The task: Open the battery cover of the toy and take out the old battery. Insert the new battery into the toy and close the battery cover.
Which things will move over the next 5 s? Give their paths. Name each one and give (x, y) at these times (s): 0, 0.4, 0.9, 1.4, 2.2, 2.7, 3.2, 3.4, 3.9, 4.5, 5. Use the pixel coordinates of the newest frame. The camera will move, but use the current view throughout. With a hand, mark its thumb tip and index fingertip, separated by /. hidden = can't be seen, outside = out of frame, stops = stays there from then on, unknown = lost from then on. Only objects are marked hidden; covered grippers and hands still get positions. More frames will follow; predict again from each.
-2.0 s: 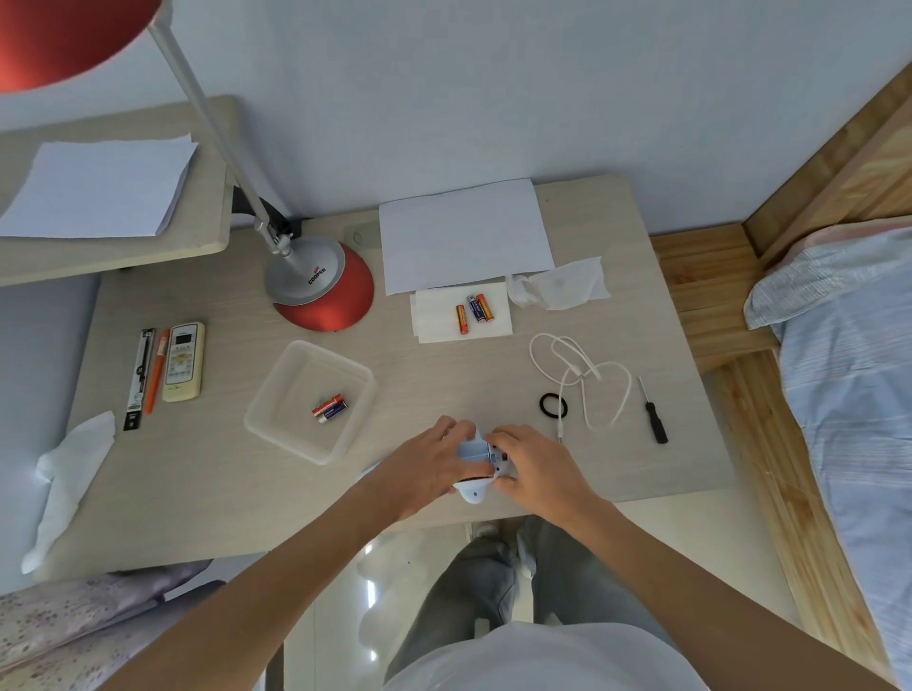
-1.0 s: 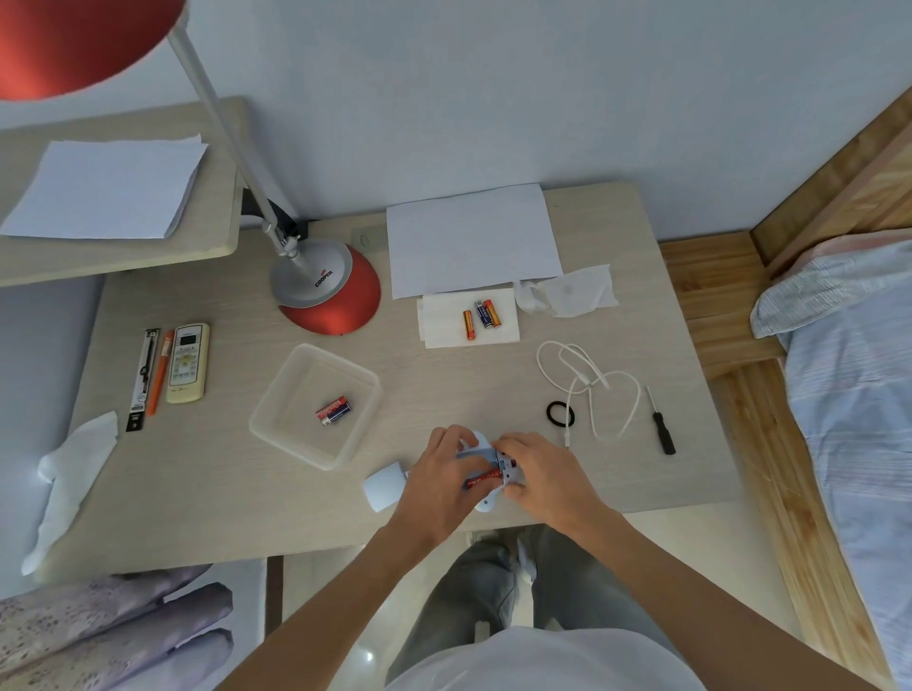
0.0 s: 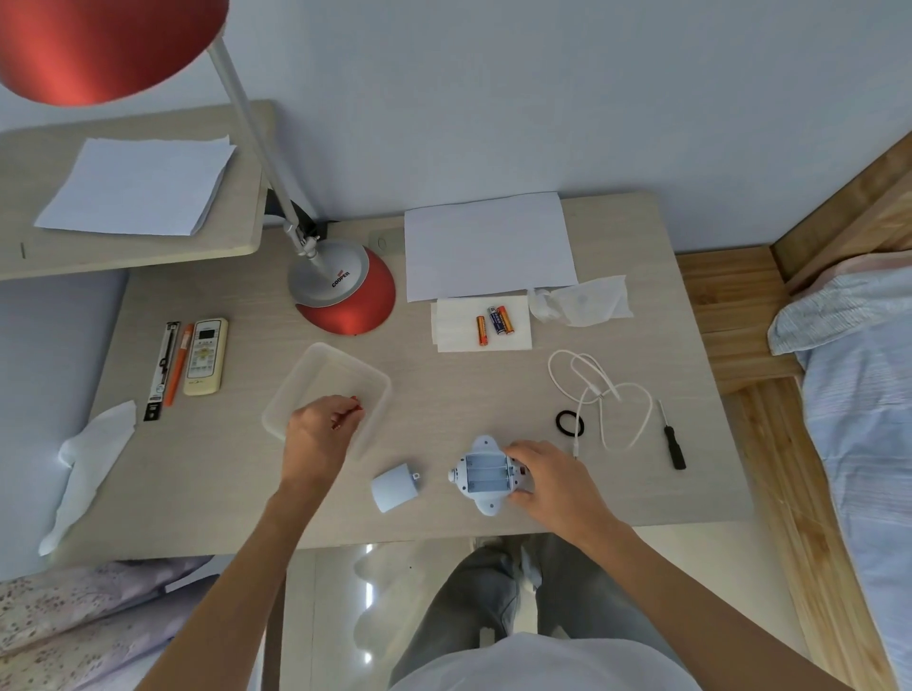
red old battery: (346, 415) hidden hidden hidden (353, 440) stops
orange battery: (482, 331) (482, 331) (482, 331) (478, 327) (459, 460) (461, 457) (480, 450) (476, 458) stops
left hand: (358, 416)/(357, 409) (360, 422)/(360, 425) (460, 342)/(454, 328) (477, 339)/(477, 319) (451, 464)/(456, 450) (467, 463)/(466, 453) (482, 459)/(483, 443) (474, 465)/(474, 456) (483, 463)/(488, 451) (487, 464)/(482, 452) (487, 475)/(484, 446)

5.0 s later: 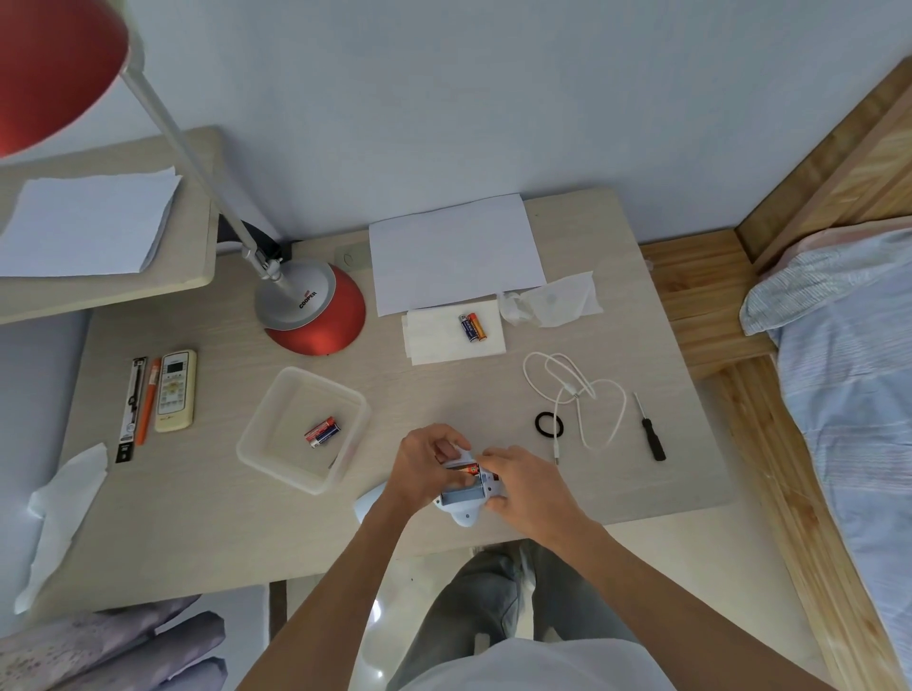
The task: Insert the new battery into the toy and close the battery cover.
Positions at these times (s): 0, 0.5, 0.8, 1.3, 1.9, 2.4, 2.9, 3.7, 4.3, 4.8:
dark blue battery: (467, 328) (467, 328) (467, 328) (467, 328) (449, 360) (462, 486) (463, 490) (474, 488) (472, 489) (466, 490)
left hand: (471, 485)/(466, 456) (468, 470)/(463, 445) (474, 474)/(463, 439) (479, 339)/(466, 311) (458, 368)/(446, 353) (454, 493)/(469, 472) (458, 506)/(466, 489) (458, 510)/(464, 499) (462, 473)/(465, 457) (477, 339)/(455, 328)

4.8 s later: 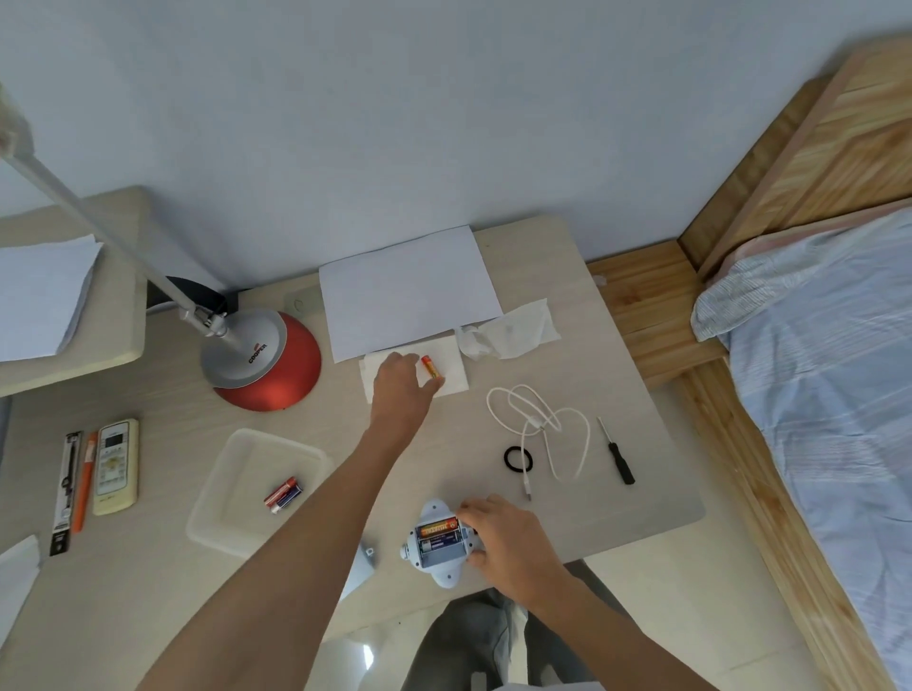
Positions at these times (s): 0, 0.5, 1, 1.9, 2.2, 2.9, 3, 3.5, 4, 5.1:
light blue battery cover: (358, 571) (358, 571) (358, 571) (358, 571) (358, 571) (358, 571) (358, 571) (358, 571) (357, 566) (437, 550)
orange battery: (430, 368) (425, 379) (433, 536) hidden hidden hidden hidden (450, 557) (445, 563) hidden
left hand: (440, 377)/(417, 367) (416, 398)/(428, 375) (440, 535)/(442, 518) (455, 547)/(458, 537) (456, 546)/(458, 537) (459, 545)/(446, 535) (463, 547)/(436, 519) (459, 546)/(430, 508) (397, 563)/(362, 515) (455, 567)/(437, 520)
right hand: (467, 545)/(455, 511) (465, 543)/(456, 507) (465, 542)/(456, 509) (467, 544)/(456, 514) (468, 545)/(460, 516) (465, 544)/(453, 516) (465, 543)/(452, 513) (468, 539)/(454, 514) (465, 542)/(451, 512) (473, 544)/(464, 530)

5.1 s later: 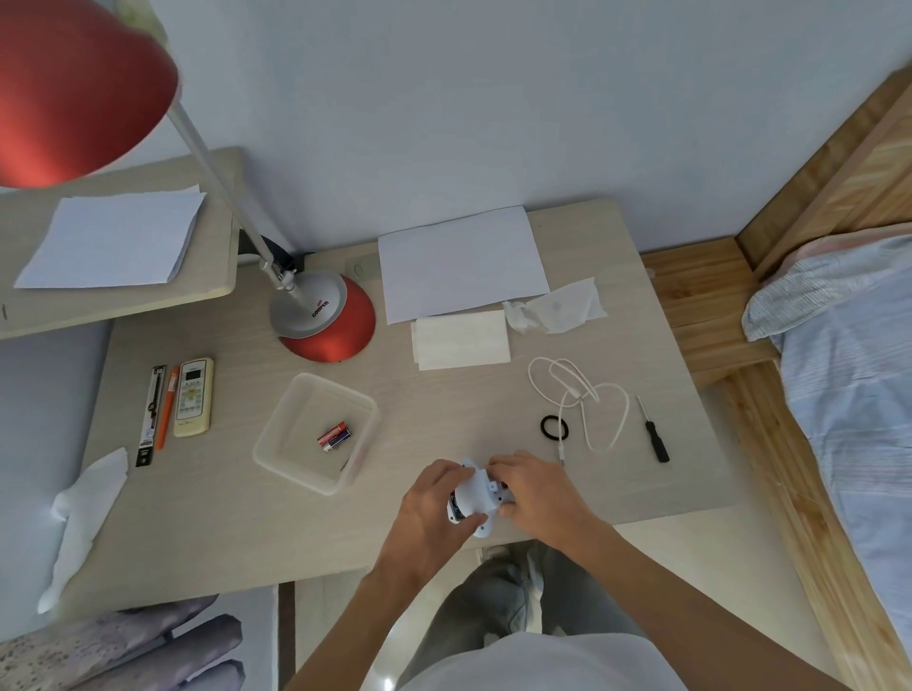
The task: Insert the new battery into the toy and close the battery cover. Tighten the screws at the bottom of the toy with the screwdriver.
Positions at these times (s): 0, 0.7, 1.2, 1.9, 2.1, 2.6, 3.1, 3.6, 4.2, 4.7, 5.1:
black-handled screwdriver: (654, 436) (654, 436) (654, 436) (654, 436) (645, 421) (656, 411) (519, 481) (516, 478) (525, 459) (537, 457) (529, 463)
left hand: (487, 517)/(472, 473) (475, 523)/(462, 478) (477, 518)/(463, 475) (476, 517)/(464, 473) (477, 516)/(464, 472) (476, 519)/(463, 475) (483, 513)/(463, 471) (482, 509)/(463, 469) (496, 499)/(481, 459) stops
right hand: (503, 501)/(496, 488) (496, 502)/(483, 470) (474, 490)/(480, 487) (527, 456)/(525, 470) (647, 423)/(650, 435) (654, 414)/(662, 421) (507, 484)/(507, 484) (509, 478)/(512, 478) (523, 465)/(516, 464) (523, 459)/(545, 462) (530, 467)/(532, 466)

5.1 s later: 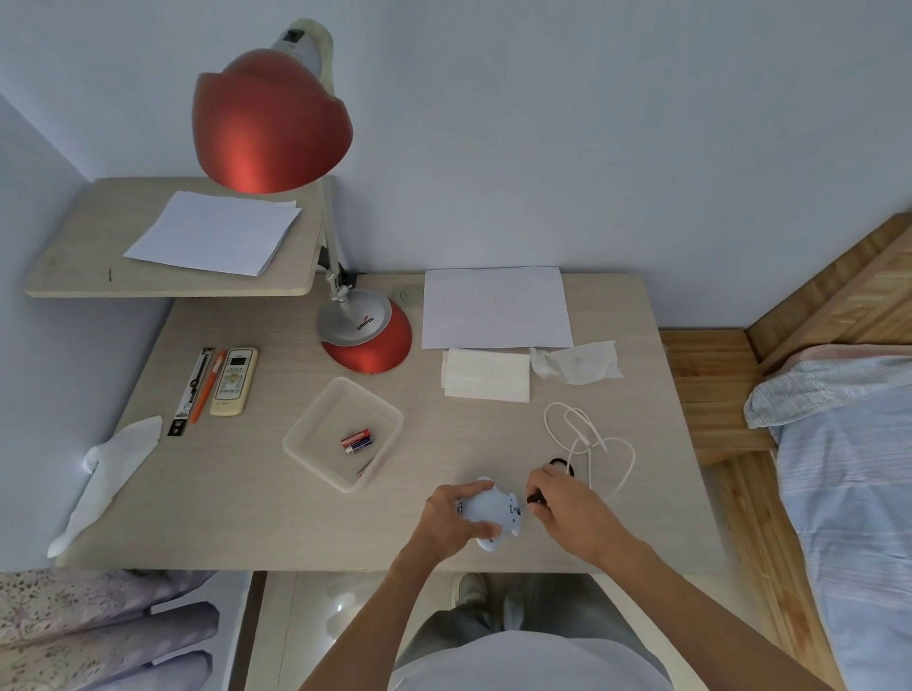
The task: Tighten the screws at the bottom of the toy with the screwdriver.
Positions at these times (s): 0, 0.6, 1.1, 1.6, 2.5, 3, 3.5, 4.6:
light blue animal toy: (489, 511) (489, 513) (489, 512) (489, 513) (490, 514) (487, 514) (488, 513) (480, 468)
light blue battery cover: (483, 509) (483, 508) (483, 509) (484, 511) (485, 511) (482, 512) (483, 511) (475, 465)
black-handled screwdriver: (534, 497) (539, 500) (538, 498) (534, 496) (541, 494) (538, 497) (543, 490) (653, 479)
left hand: (500, 526)/(490, 485) (499, 526)/(487, 487) (499, 531)/(484, 488) (498, 530)/(482, 487) (499, 532)/(481, 487) (500, 531)/(482, 486) (499, 531)/(484, 486) (489, 488)/(474, 446)
right hand: (534, 501)/(536, 500) (532, 502)/(539, 500) (535, 501)/(540, 498) (528, 495)/(538, 496) (523, 496)/(545, 493) (521, 499)/(543, 496) (535, 492)/(539, 488) (639, 478)/(645, 481)

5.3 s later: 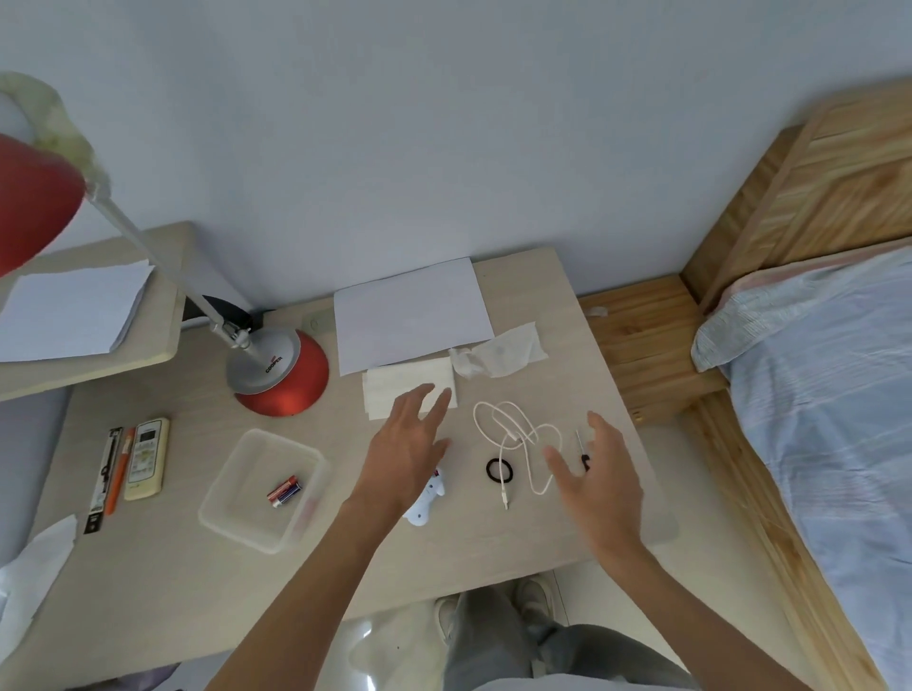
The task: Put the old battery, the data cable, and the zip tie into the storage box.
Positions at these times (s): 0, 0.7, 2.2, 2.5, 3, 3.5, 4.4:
white data cable: (517, 437) (529, 442) (302, 438) (224, 445) (252, 467) (268, 462) (256, 473)
black loop tie: (499, 470) (499, 470) (441, 424) (342, 427) (298, 482) (270, 521) (270, 521)
left hand: (443, 440)/(443, 392) (517, 453)/(530, 436) (278, 454)/(289, 438) (203, 459)/(204, 448) (243, 482)/(245, 476) (265, 483)/(266, 491) (204, 495)/(182, 451)
right hand: (547, 445)/(591, 414) (505, 496)/(581, 441) (444, 434)/(447, 434) (342, 437)/(343, 438) (292, 483)/(291, 490) (300, 505)/(306, 497) (535, 483)/(556, 443)

